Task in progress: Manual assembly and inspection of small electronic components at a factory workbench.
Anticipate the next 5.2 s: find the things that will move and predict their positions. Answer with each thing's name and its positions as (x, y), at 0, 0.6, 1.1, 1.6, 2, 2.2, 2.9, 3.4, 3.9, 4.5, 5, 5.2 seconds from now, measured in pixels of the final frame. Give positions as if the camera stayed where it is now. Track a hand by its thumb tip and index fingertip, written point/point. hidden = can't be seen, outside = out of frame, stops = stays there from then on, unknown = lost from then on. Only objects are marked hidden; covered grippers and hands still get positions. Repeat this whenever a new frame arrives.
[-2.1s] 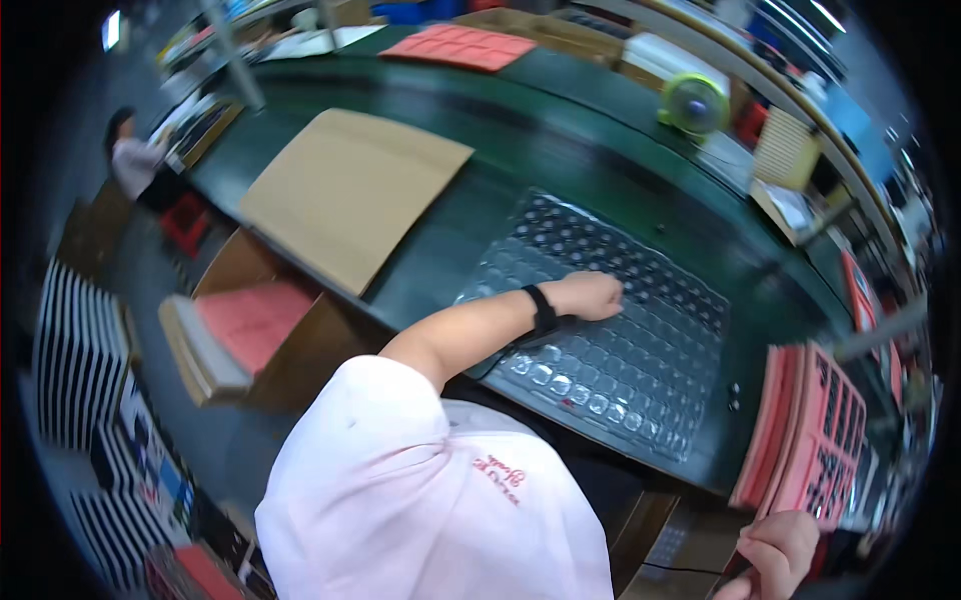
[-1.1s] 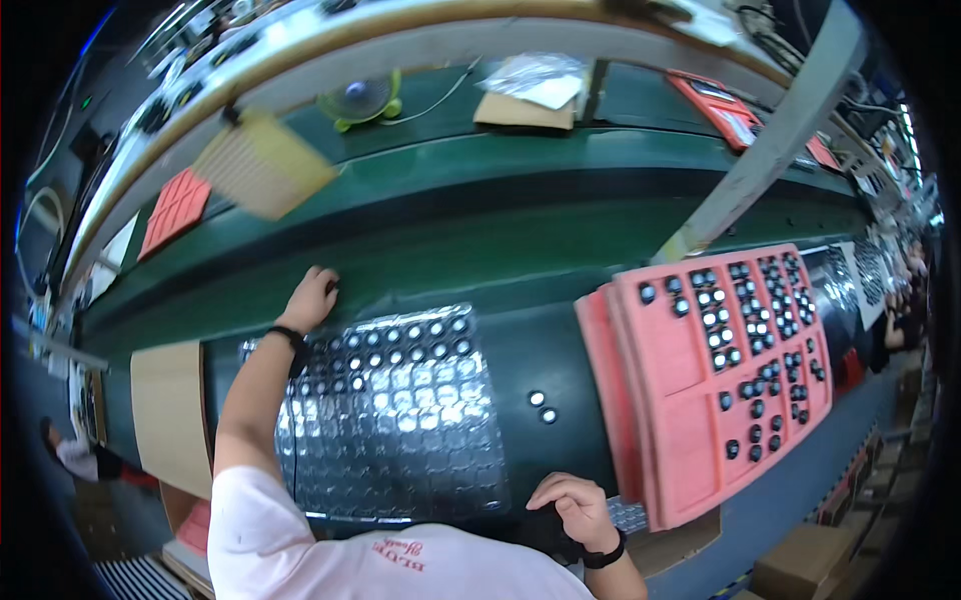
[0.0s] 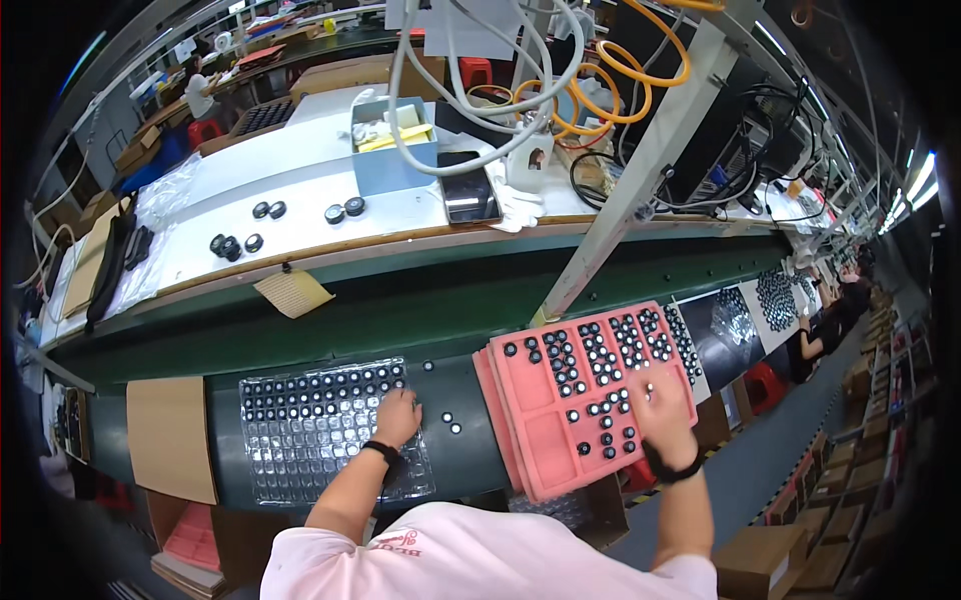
left hand: (418, 407)/(412, 399) (356, 469)/(352, 464) (364, 472)/(362, 469) (358, 478)/(356, 475) (355, 479)/(354, 478) (355, 477)/(355, 477) (353, 479)/(353, 479) (352, 480)/(352, 478) (359, 494)/(357, 494) (350, 480)/(348, 477) stops
right hand: (629, 387)/(629, 387) (594, 143)/(596, 143) (615, 141)/(620, 134) (593, 139)/(600, 129) (597, 143)/(603, 128) (598, 144)/(601, 128) (605, 131)/(611, 120) (641, 111)/(643, 110) (627, 111)/(629, 111) (637, 116)/(637, 113) (612, 129)/(620, 125) (609, 125)/(620, 125)

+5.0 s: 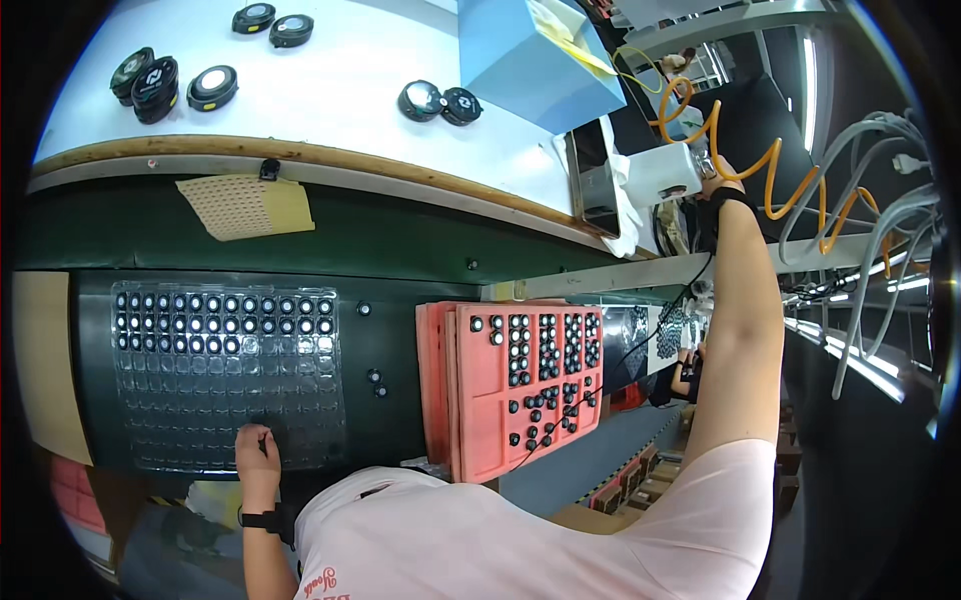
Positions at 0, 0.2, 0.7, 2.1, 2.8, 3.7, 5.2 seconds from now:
left hand: (268, 437)/(265, 434) (264, 440)/(262, 436) (263, 448)/(261, 445) (671, 251)/(672, 242) (669, 252)/(670, 241) (669, 250)/(672, 239) outside
right hand: (693, 173)/(698, 172) (695, 169)/(701, 175) (694, 165)/(702, 169) (695, 170)/(700, 173) (703, 170)/(707, 171) (705, 162)/(707, 159) (462, 499)/(449, 483)

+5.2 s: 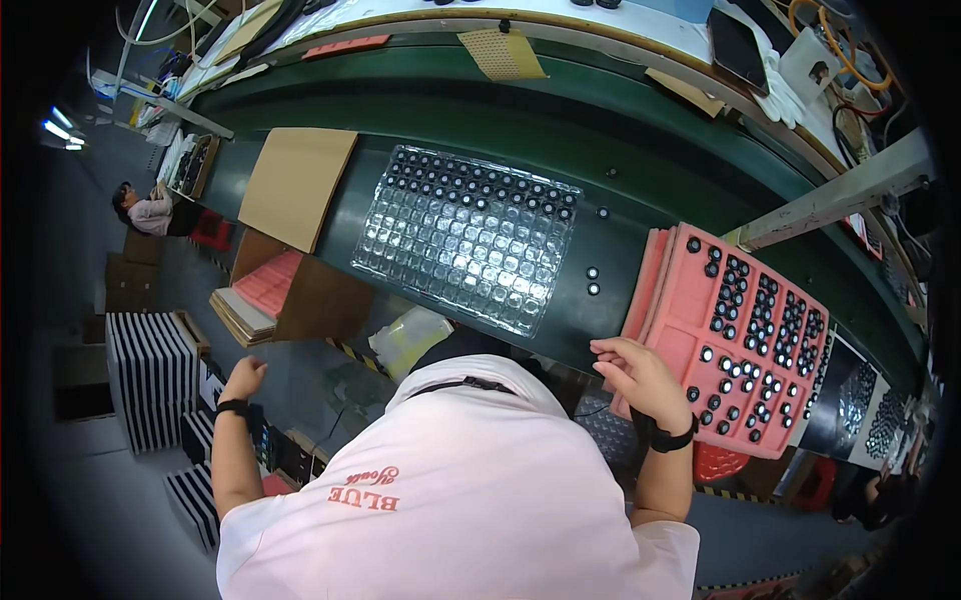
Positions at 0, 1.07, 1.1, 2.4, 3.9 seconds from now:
left hand: (266, 368)/(263, 367) (329, 176)/(336, 167) (330, 173)/(337, 164) (359, 242)/(363, 228) (511, 141)/(513, 140)
right hand: (598, 368)/(596, 348) (549, 244)/(557, 230) (547, 251)/(556, 238) (568, 329)/(585, 326) (656, 200)/(665, 189)

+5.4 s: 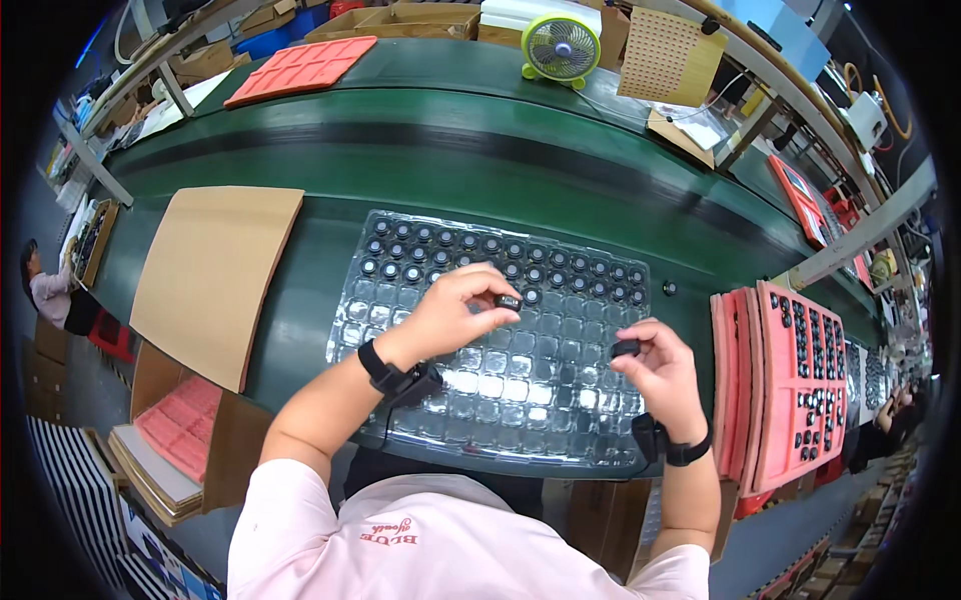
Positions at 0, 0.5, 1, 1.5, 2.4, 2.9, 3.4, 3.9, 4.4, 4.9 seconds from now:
round black electronic component: (508, 301) (456, 311) (459, 337) (466, 335) (465, 337) (466, 337) (467, 344) (467, 347) stops
round black electronic component: (626, 348) (509, 317) (497, 342) (499, 338) (497, 341) (497, 340) (497, 344) (499, 347) stops
left hand: (508, 318)/(514, 296) (456, 323)/(460, 301) (454, 339)/(459, 318) (459, 343)/(466, 318) (453, 345)/(457, 310) (460, 340)/(460, 311) (456, 343)/(467, 322) (457, 347)/(464, 326) stops
right hand: (613, 358)/(620, 335) (491, 325)/(499, 301) (483, 344)/(490, 323) (481, 350)/(491, 325) (482, 351)/(494, 322) (483, 348)/(493, 325) (483, 348)/(487, 328) (480, 349)/(485, 328) (475, 356)/(485, 328) (475, 354)/(484, 336)

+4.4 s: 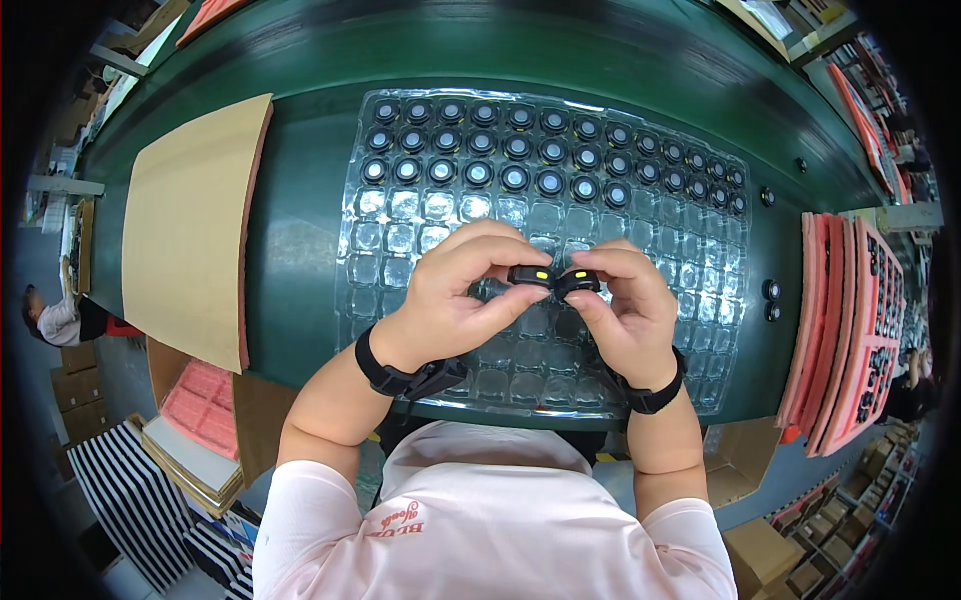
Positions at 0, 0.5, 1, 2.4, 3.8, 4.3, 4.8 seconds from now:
round black electronic component: (530, 276) (528, 280) (530, 257) (648, 202) stops
round black electronic component: (577, 282) (575, 282) (582, 256) (681, 208) stops
left hand: (538, 297)/(542, 260) (539, 294)/(542, 268) (533, 280)/(538, 252) (536, 267)/(545, 249) unknown
right hand: (559, 303)/(573, 259) (558, 299)/(572, 272) (572, 264)/(579, 234) (688, 222)/(693, 211) (689, 242)/(678, 213) (692, 248)/(679, 213) (692, 254)/(679, 212)

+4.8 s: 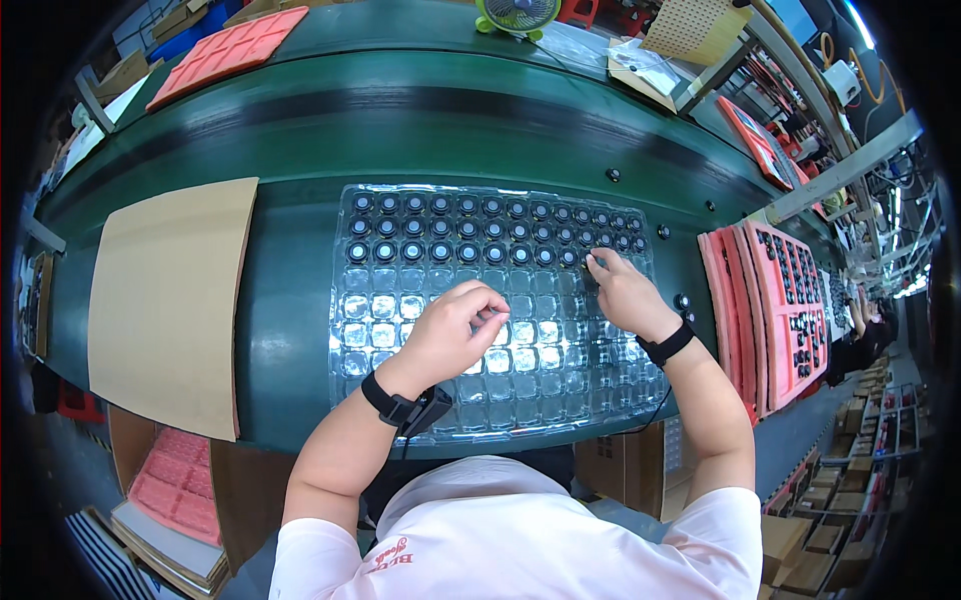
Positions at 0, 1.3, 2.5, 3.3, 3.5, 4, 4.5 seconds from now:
round black electronic component: (613, 175) (613, 175) (613, 175) (613, 175) (613, 175) (613, 175) (545, 171)
small lime green desk fan: (518, 7) (495, 6) (513, 6) (557, 16) (567, 18) (578, 18) (578, 18)
left hand: (501, 319)/(501, 311) (490, 341)/(494, 323) (499, 344)/(510, 325) (500, 345)/(513, 331) (499, 345)/(511, 332) (501, 345)/(505, 331) (498, 331)/(495, 318)
right hand: (609, 288)/(593, 260) (503, 46)/(496, 34) outside (580, 10)/(563, 6) (582, 11)/(567, 7) (541, 69)/(526, 62) (517, 159)/(495, 144)

